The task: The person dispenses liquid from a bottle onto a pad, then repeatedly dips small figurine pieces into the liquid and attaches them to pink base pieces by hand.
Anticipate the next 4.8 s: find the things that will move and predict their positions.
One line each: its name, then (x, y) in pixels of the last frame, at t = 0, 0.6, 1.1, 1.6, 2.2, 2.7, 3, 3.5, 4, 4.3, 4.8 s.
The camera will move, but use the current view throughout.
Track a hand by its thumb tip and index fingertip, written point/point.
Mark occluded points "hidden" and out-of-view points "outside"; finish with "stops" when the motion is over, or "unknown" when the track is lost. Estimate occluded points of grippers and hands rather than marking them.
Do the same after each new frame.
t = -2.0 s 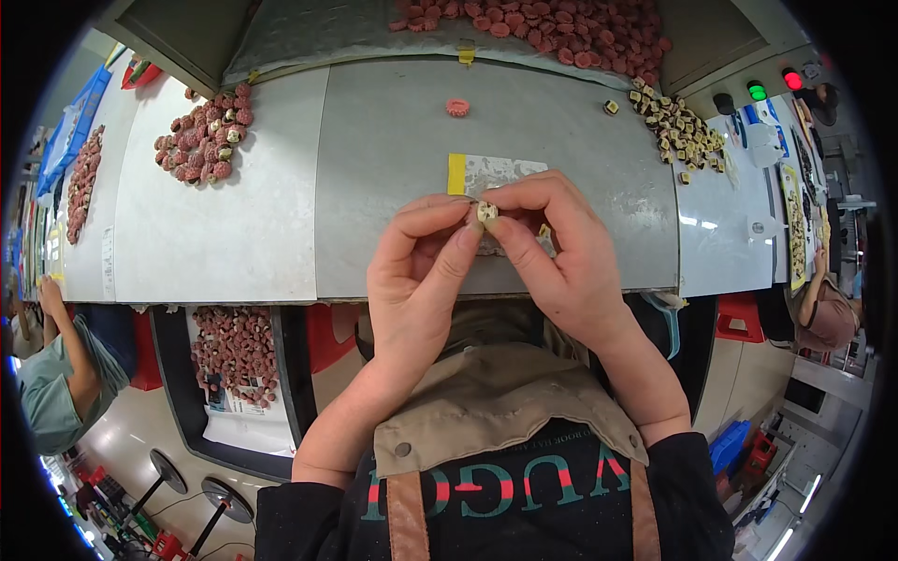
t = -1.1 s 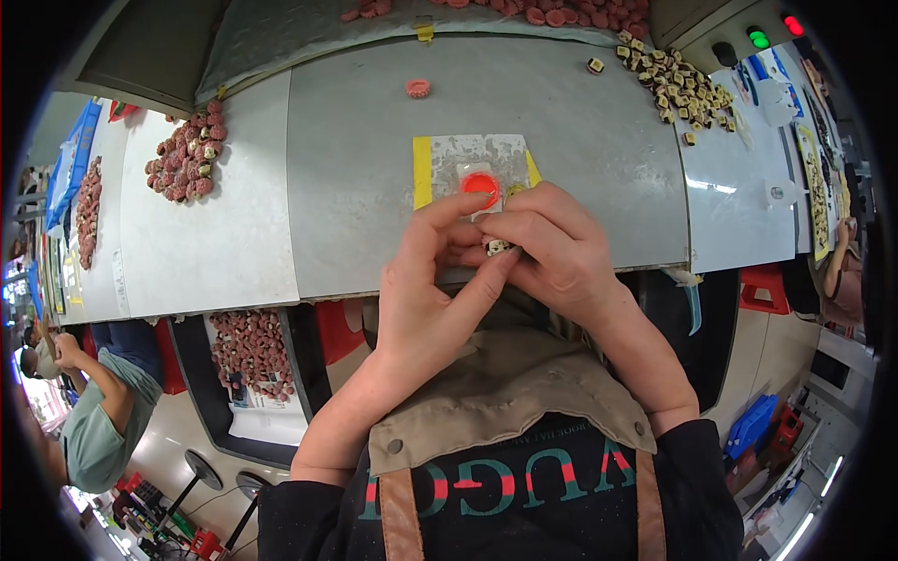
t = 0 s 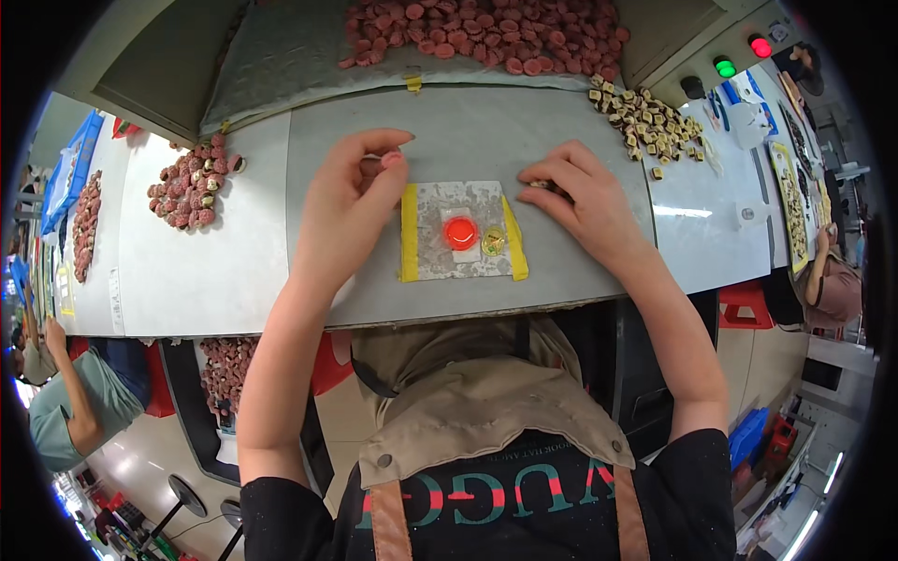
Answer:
pink base piece: (391, 160) (448, 228) (442, 221) (443, 224) (444, 227) (443, 224) (473, 256) (467, 263) hidden hidden hidden
cream and brown figurine piece: (539, 184) (531, 186) (515, 203) (463, 240) (450, 226) (446, 227) (477, 261) (474, 266) hidden hidden hidden
pile of assembled pink figurines: (191, 187) (191, 187) (191, 187) (191, 187) (191, 187) (191, 187) (191, 187) (191, 187) (181, 197) (164, 202) (171, 204)
left hand: (401, 163)/(403, 146) (408, 237)/(426, 212) (393, 235)/(415, 203) (397, 241)/(413, 208) (392, 235)/(423, 215) (416, 242)/(406, 205) (451, 265)/(430, 205) (474, 279)/(453, 212) (272, 155)/(267, 139) (201, 181)/(192, 162) (380, 63)/(376, 49)
right hand: (530, 197)/(533, 177) (534, 197)/(528, 179) (519, 215)/(505, 197) (478, 249)/(456, 231) (460, 236)/(436, 213) (450, 241)/(429, 216) (454, 277)/(447, 239) (469, 270)/(468, 248) (602, 216)/(611, 214) (642, 219)/(651, 223) (648, 171)/(652, 155)

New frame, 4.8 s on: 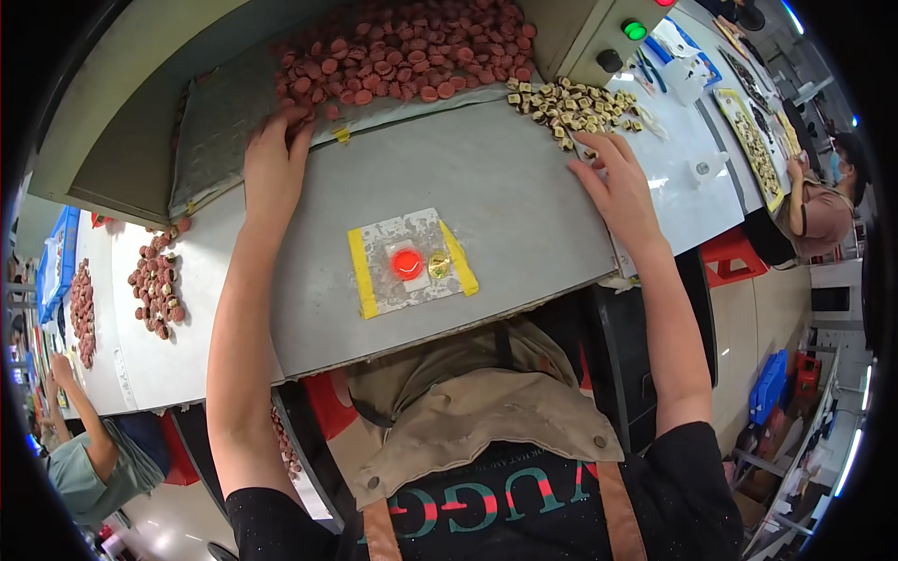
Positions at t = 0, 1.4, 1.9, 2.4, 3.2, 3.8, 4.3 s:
pink base piece: hidden (362, 280) (359, 279) (360, 277) (382, 283) (391, 288) (420, 296)
cream and brown figurine piece: (589, 154) (482, 223) (404, 276) (396, 269) (382, 285) (392, 290) (424, 300)
left hand: (308, 126)/(302, 113) (334, 286)/(358, 255) (339, 286)/(355, 255) (335, 285)/(349, 249) (363, 286)/(382, 261) (383, 295)/(375, 257) (433, 309)/(399, 259)
right hand: (579, 161)/(580, 144) (500, 224)/(492, 208) (428, 276)/(415, 262) (421, 271)/(408, 259) (404, 284)/(389, 268) (405, 303)/(389, 272) (420, 300)/(417, 283)

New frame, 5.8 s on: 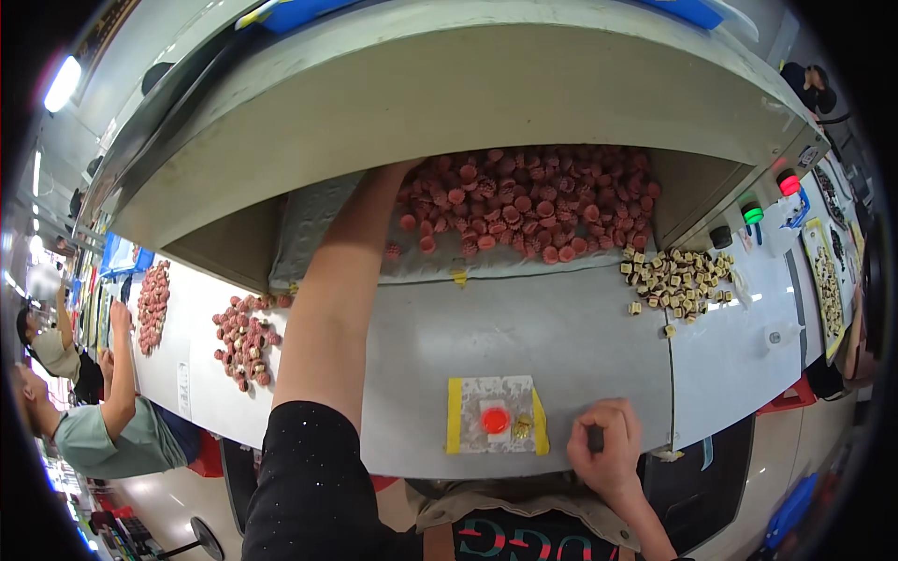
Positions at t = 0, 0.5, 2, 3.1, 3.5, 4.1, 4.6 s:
translucent squeeze bottle: (779, 337) (779, 337) (779, 337) (560, 430) (537, 431) (671, 379) (772, 337)
pink base piece: hidden hidden (452, 315) (473, 311) (463, 315) (442, 308) (430, 295)
left hand: (444, 116)/(426, 101) (482, 102)/(471, 88) (374, 255)/(358, 229) (467, 343)/(467, 329) (457, 350)/(456, 339) (460, 334)/(458, 324) (456, 319)/(462, 309)
right hand: (581, 426)/(588, 422) (577, 425)/(581, 422) (800, 381)/(800, 372) (558, 449)/(570, 418) (540, 446)/(555, 421) (650, 391)/(660, 362) (768, 331)/(783, 326)

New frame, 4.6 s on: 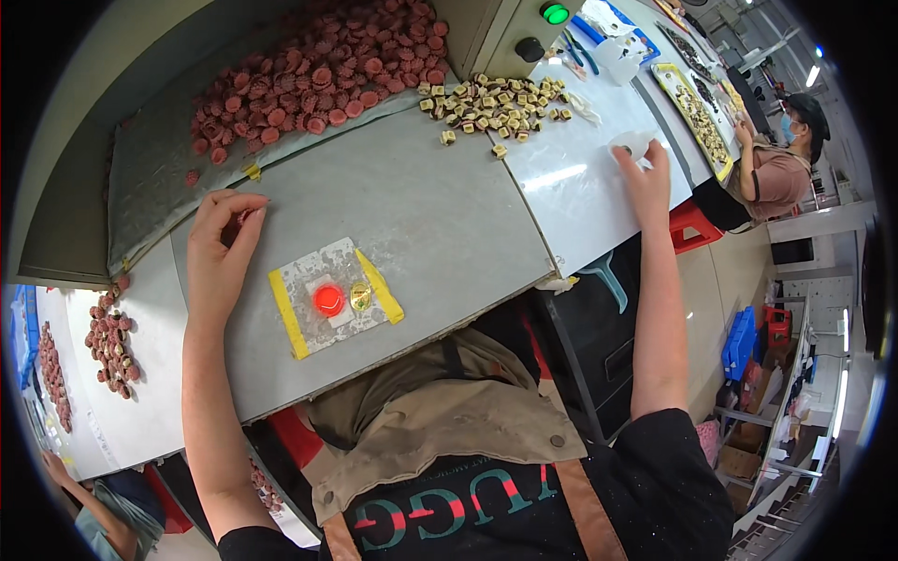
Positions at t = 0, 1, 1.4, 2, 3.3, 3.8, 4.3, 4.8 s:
pink base piece: (241, 217) (281, 269) (300, 291) (302, 293) (306, 298) (310, 305) (355, 335) (360, 335)
cream and brown figurine piece: (498, 150) (397, 236) (399, 235) (350, 291) (297, 314) (297, 318) (349, 345) (359, 339)
left hand: (254, 217)/(257, 205) (235, 320)/(244, 282) (246, 326)/(259, 287) (243, 337)/(254, 298) (257, 333)/(268, 300) (281, 337)/(274, 308) (341, 361)/(295, 303) (361, 346)/(325, 301)
right hand: (627, 146)/(644, 140) (405, 245)/(390, 228) (405, 245)/(393, 229) (359, 295)/(339, 282) (312, 321)/(287, 309) (302, 328)/(285, 312) (340, 363)/(323, 336) (356, 350)/(348, 330)

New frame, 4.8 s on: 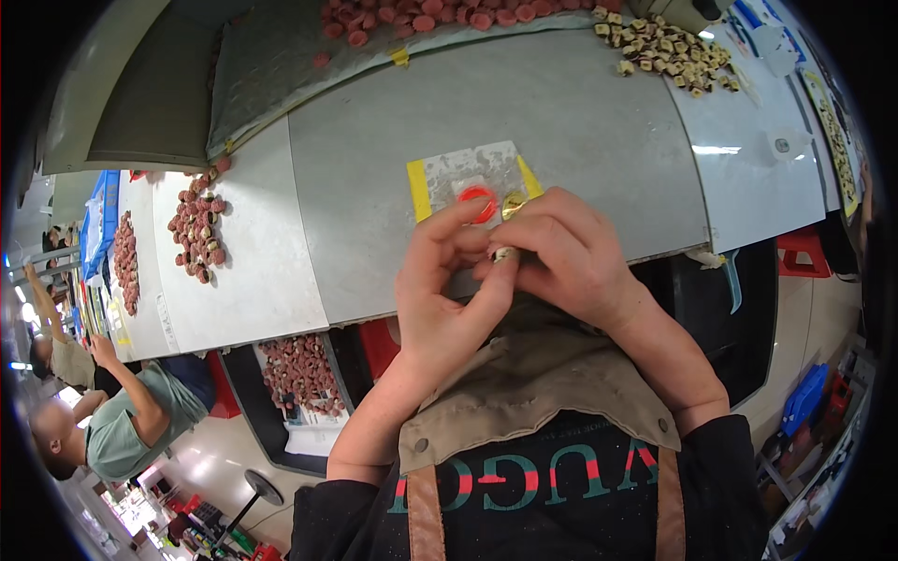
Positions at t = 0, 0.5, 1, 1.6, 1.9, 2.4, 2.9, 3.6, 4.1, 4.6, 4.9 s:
pink base piece: (320, 60) (320, 60) hidden hidden hidden (404, 216) (385, 229) (437, 224) (447, 230) (500, 262) (502, 259)
cream and brown figurine piece: hidden hidden (561, 148) (553, 164) (551, 163) (547, 162) (461, 218) (461, 217) (465, 225) (514, 264) (512, 262)
left hand: (505, 263)/(475, 202) (246, 181)/(225, 157) (319, 83)/(308, 66) (413, 203)/(429, 172) (410, 217)/(427, 187) (385, 223)/(404, 181) (380, 235)/(393, 190) (420, 221)/(448, 195) (445, 236)/(451, 201) (516, 277)/(474, 206) (517, 274)/(481, 210)
right hand: (495, 266)/(499, 240) (618, 81)/(616, 64) (578, 150)/(573, 139) (567, 166)/(554, 151) (562, 168)/(555, 154) (562, 168)/(549, 150) (482, 217)/(465, 200) (482, 222)/(460, 198) (480, 240)/(465, 212) (497, 269)/(501, 245) (495, 265)/(507, 249)

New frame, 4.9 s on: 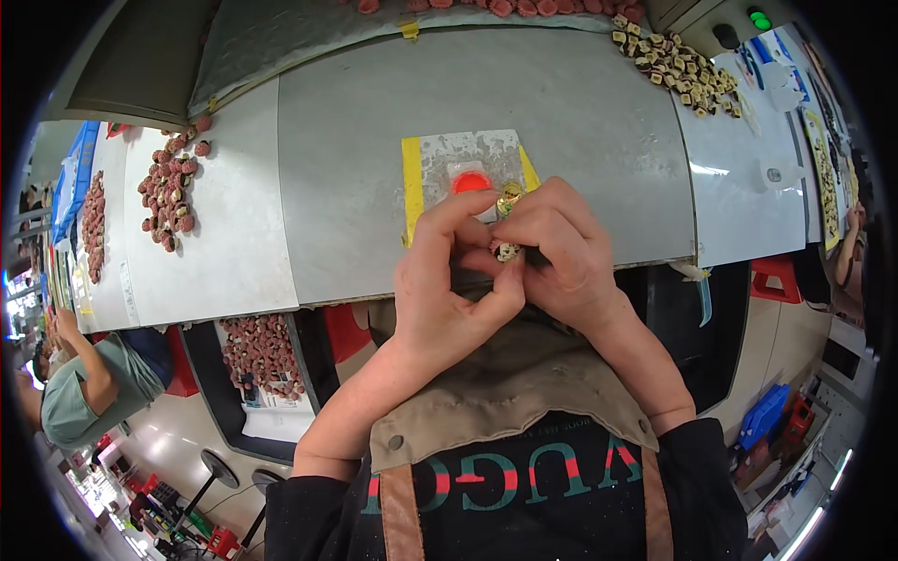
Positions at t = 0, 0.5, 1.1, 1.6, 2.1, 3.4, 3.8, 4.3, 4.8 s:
cream and brown figurine piece: (507, 252) (254, 161) hidden hidden hidden hidden hidden hidden hidden
pink base piece: hidden hidden hidden hidden hidden (402, 188) (405, 187) (424, 196) (430, 197)
cream and brown figurine piece: hidden hidden hidden hidden (610, 154) (463, 196) (465, 195) (485, 179) (438, 200)
left hand: (509, 265)/(483, 193) (268, 167)/(255, 147) (398, 18)/(377, 1) outside (368, 17)/(350, 3) (368, 196)/(398, 157) (369, 195)/(399, 155) (399, 201)/(423, 167) (411, 206)/(433, 175)
right hand: (486, 254)/(505, 239) (624, 166)/(626, 148) (640, 80)/(647, 65) (635, 122)/(629, 105) (621, 172)/(614, 127) (484, 204)/(477, 184) (481, 204)/(474, 185) (505, 188)/(489, 164) (457, 218)/(446, 189)

